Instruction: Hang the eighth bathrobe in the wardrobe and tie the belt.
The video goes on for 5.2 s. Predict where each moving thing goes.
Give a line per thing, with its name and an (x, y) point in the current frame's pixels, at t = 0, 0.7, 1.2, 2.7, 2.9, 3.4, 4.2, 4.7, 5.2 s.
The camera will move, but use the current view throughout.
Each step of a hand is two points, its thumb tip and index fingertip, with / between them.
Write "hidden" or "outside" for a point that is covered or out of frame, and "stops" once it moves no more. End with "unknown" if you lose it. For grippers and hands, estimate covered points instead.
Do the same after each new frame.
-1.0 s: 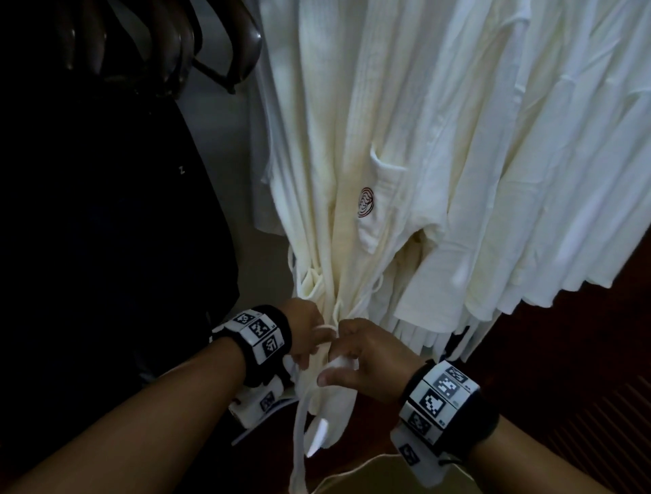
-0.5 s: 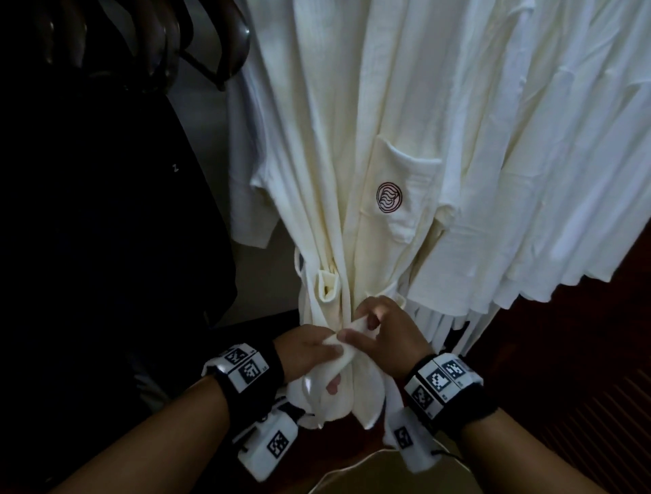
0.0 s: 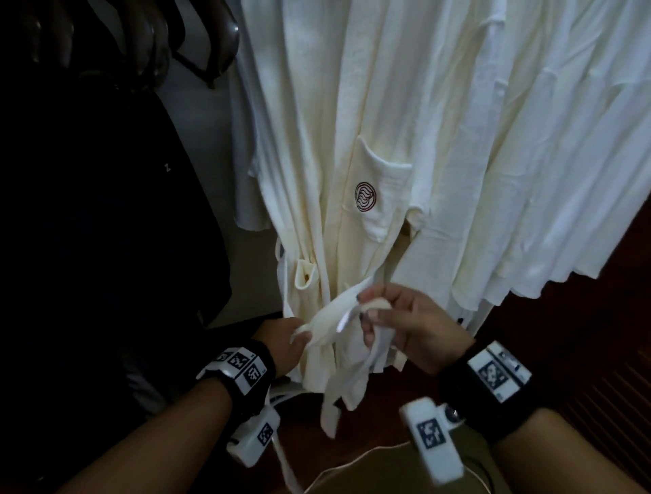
white bathrobe belt: (336, 316) (301, 358) (326, 330) (338, 249) (340, 243) hidden hidden hidden hidden
white bathrobe on cream hanger: (334, 194) (334, 194) (334, 194) (334, 194) (334, 194) (383, 30) outside outside (319, 39)
white bathrobe on cream hanger: hidden hidden hidden hidden hidden (478, 54) outside outside (365, 3)
white bathrobe on cream hanger: hidden hidden hidden hidden hidden outside outside outside (457, 1)
left hand: (309, 330)/(303, 335) (284, 358)/(273, 375) (307, 336)/(302, 347) (247, 241)/(247, 233) (265, 231)/(268, 229) outside outside outside outside
right hand: (364, 321)/(360, 300) (308, 337)/(310, 344) (347, 352)/(345, 336) (476, 272)/(470, 293) (437, 282)/(442, 288) outside outside outside outside

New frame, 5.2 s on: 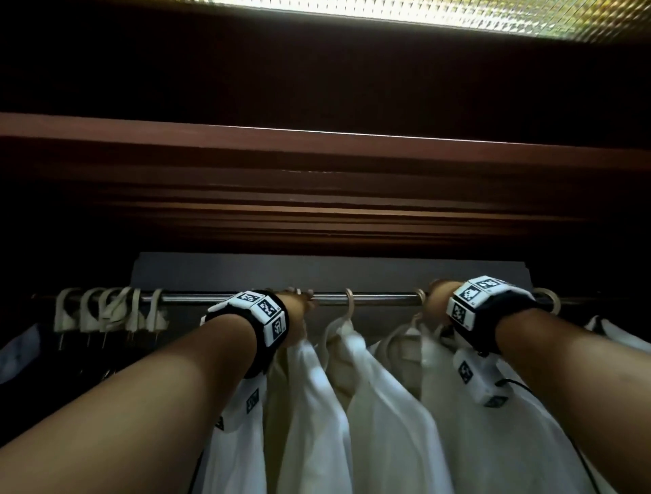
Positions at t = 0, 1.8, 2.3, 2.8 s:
white bathrobe on cream hanger: (308, 423) hidden outside outside
white bathrobe on cream hanger: (381, 423) (381, 423) (392, 467) outside
white bathrobe on cream hanger: (463, 428) (462, 486) stops

